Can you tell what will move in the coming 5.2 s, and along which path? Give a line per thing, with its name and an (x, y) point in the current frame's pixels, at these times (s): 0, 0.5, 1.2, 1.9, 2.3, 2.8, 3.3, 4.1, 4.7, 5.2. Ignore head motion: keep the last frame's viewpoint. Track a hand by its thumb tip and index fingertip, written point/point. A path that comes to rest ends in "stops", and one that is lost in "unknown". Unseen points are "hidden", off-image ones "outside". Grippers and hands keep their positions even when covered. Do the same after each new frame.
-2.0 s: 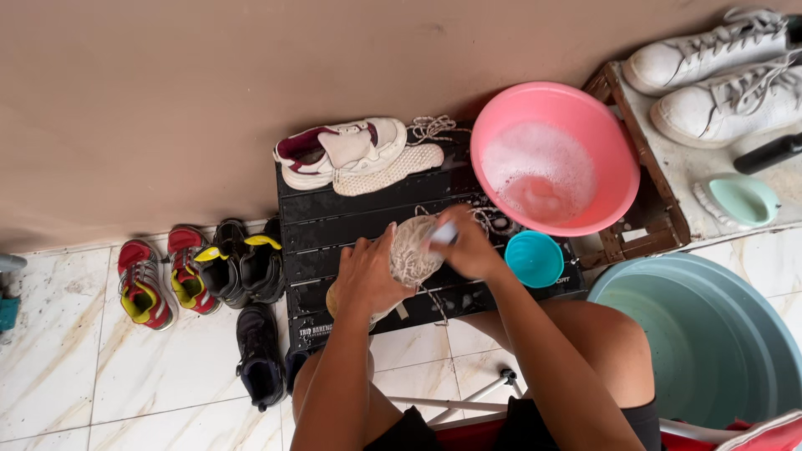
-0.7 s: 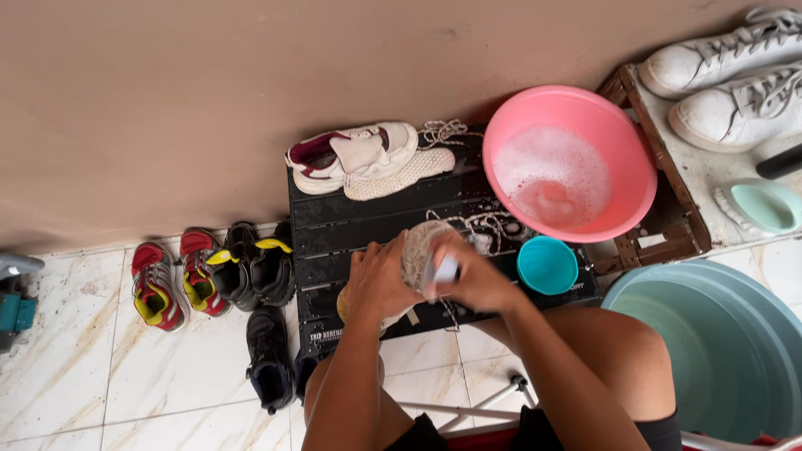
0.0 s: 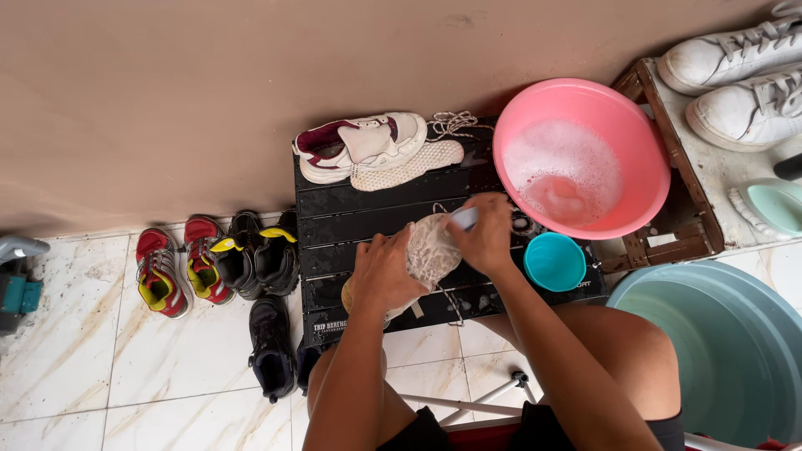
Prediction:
small pale blue scrub brush: (462, 219) (449, 216) (424, 246) (427, 231) (444, 232) (450, 246) (437, 251) (460, 249) (471, 227) (464, 221)
right hand: (448, 224)/(466, 210) (435, 223)/(451, 210) (414, 246)/(426, 235) (414, 241)/(423, 226) (433, 243)/(437, 231) (438, 259)/(444, 247) (423, 265)/(429, 252) (442, 258)/(449, 250) (462, 230)/(473, 224) (454, 222)/(462, 213)

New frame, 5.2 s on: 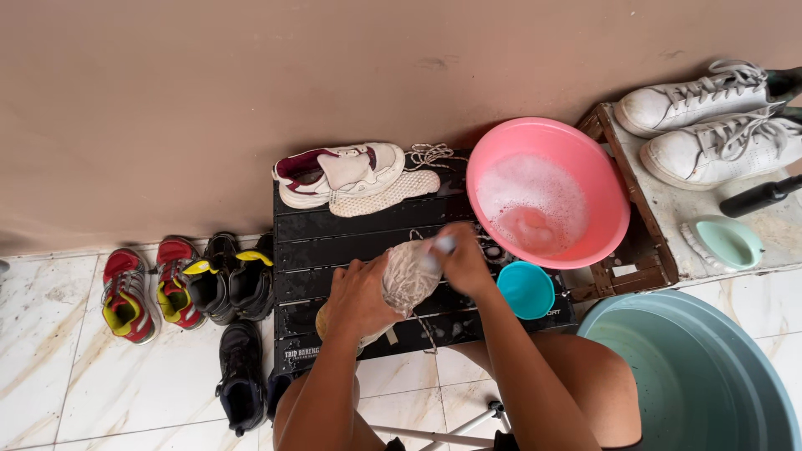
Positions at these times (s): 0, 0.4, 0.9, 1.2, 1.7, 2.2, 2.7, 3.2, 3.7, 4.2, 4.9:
small pale blue scrub brush: (441, 248) (417, 246) (421, 234) (414, 252) (438, 244) (450, 243) (440, 224) (426, 244) (408, 273) (422, 257) (440, 262)
right hand: (432, 249)/(440, 240) (403, 250)/(414, 244) (409, 232)/(416, 239) (401, 259)/(407, 250) (424, 245)/(432, 247) (443, 230)/(451, 237) (424, 216)/(440, 220) (410, 244)/(420, 240) (388, 287)/(401, 275) (409, 265)/(416, 256) (428, 264)/(447, 260)

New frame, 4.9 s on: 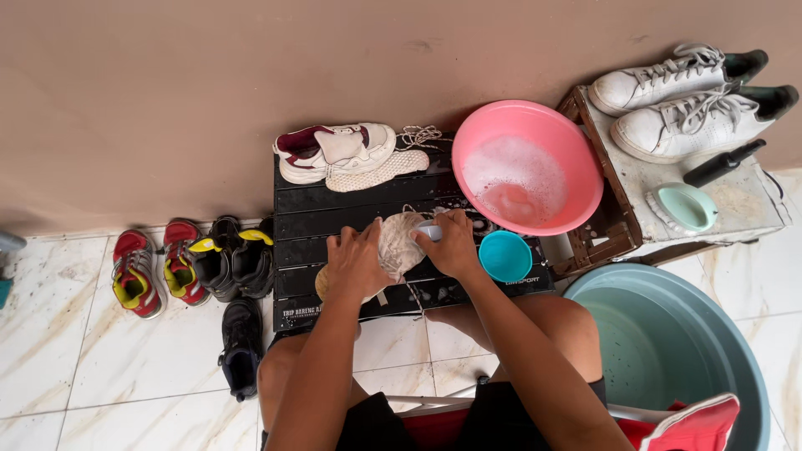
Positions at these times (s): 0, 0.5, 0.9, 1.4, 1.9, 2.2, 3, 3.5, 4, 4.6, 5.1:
small pale blue scrub brush: (427, 233) (429, 235) (412, 251) (402, 235) (405, 224) (392, 241) (404, 245) (412, 234) (426, 220) (424, 223) (418, 241)
left hand: (390, 279)/(377, 220) (358, 267)/(378, 225) (384, 289)/(384, 231) (386, 287)/(386, 233) (388, 285)/(376, 226) (388, 286)/(375, 227) (392, 282)/(390, 231) (392, 282)/(393, 228) (395, 281)/(396, 228) (394, 286)/(395, 229) (399, 287)/(398, 229)
right hand: (415, 234)/(434, 232) (418, 251)/(425, 226) (399, 266)/(405, 235) (392, 251)/(393, 224) (394, 238)/(401, 213) (382, 256)/(388, 234) (395, 265)/(400, 243) (403, 252)/(411, 229) (420, 229)/(424, 215) (412, 232)/(425, 219) (410, 256)/(414, 238)

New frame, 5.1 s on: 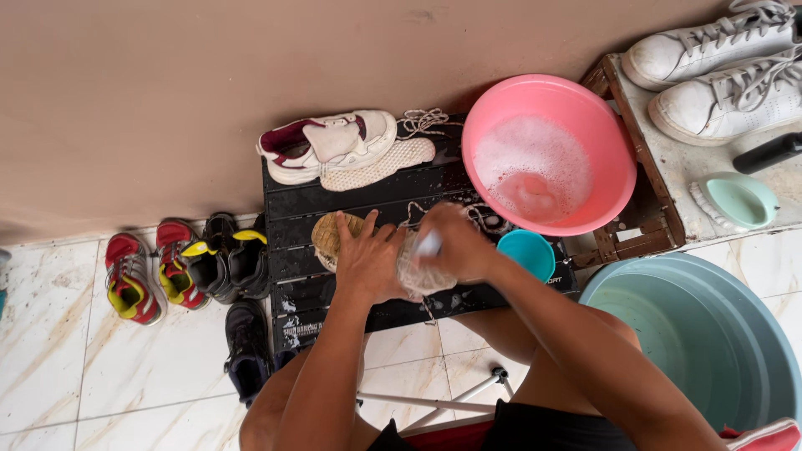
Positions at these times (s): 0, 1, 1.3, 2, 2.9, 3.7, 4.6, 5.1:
sneaker with tan sole: (385, 254) (385, 253) (384, 253) (376, 248) (379, 245) (382, 243) (365, 255) (364, 254)
small pale blue scrub brush: (427, 246) (441, 226) (442, 225) (423, 270) (441, 227) (452, 230) (440, 218) (439, 216)
left hand: (408, 297)/(404, 231) (403, 294)/(405, 230) (400, 293)/(404, 231) (415, 292)/(403, 228) (418, 288)/(403, 226) (413, 285)/(403, 225) (403, 283)/(384, 221) (405, 278)/(385, 221)
right hand: (418, 263)/(422, 242) (433, 235)/(444, 219) (433, 233)/(442, 219) (407, 295)/(419, 274) (431, 240)/(443, 223) (447, 243)/(455, 228) (423, 227)/(440, 214) (421, 222)/(442, 214)

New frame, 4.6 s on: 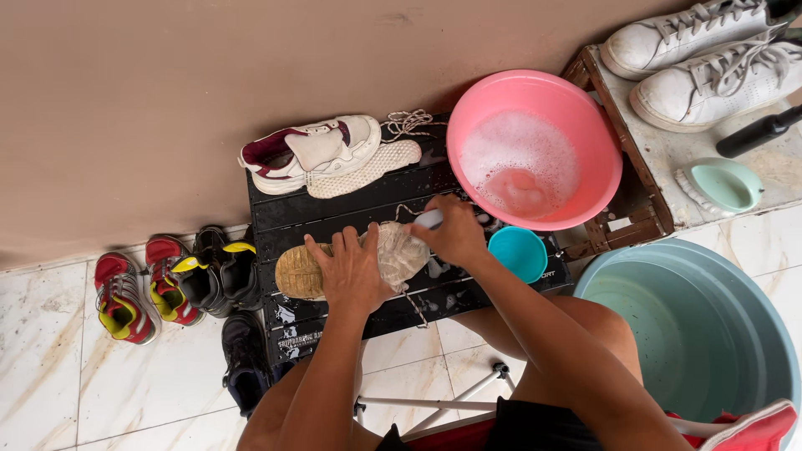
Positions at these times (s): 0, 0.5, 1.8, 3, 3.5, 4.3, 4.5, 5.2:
small pale blue scrub brush: (427, 220) (426, 219) (424, 208) (421, 248) (426, 262) (425, 241) (422, 251) (415, 222)
right hand: (411, 231)/(427, 217) (409, 226)/(429, 217) (413, 211)/(425, 203) (411, 260)/(416, 251) (407, 267)/(424, 261) (408, 255)/(423, 243) (408, 265)/(420, 251) (401, 227)/(415, 214)

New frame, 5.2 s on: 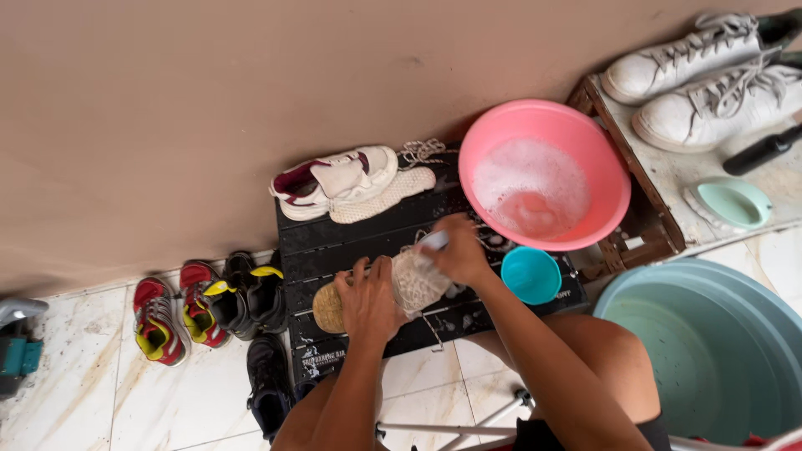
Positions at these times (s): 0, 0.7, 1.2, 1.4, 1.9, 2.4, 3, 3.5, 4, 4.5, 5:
small pale blue scrub brush: (434, 243) (411, 267) (481, 222) (531, 198) (411, 263) (414, 279) (451, 266) (461, 262) (439, 251) (436, 262) (439, 265)
left hand: (401, 307)/(388, 263) (400, 301)/(391, 263) (418, 320)/(391, 260) (414, 316)/(392, 261) (412, 313)/(394, 262) (411, 306)/(391, 260) (408, 308)/(394, 259) (412, 310)/(394, 262) stops
right hand: (420, 248)/(433, 235) (406, 267)/(419, 254) (468, 231)/(487, 214) (514, 206)/(535, 194) (399, 276)/(409, 259) (401, 293)/(411, 277) (438, 270)/(453, 261) (449, 265)/(462, 259) (426, 260)/(438, 249) (418, 273)/(433, 265) (417, 274)/(434, 265)

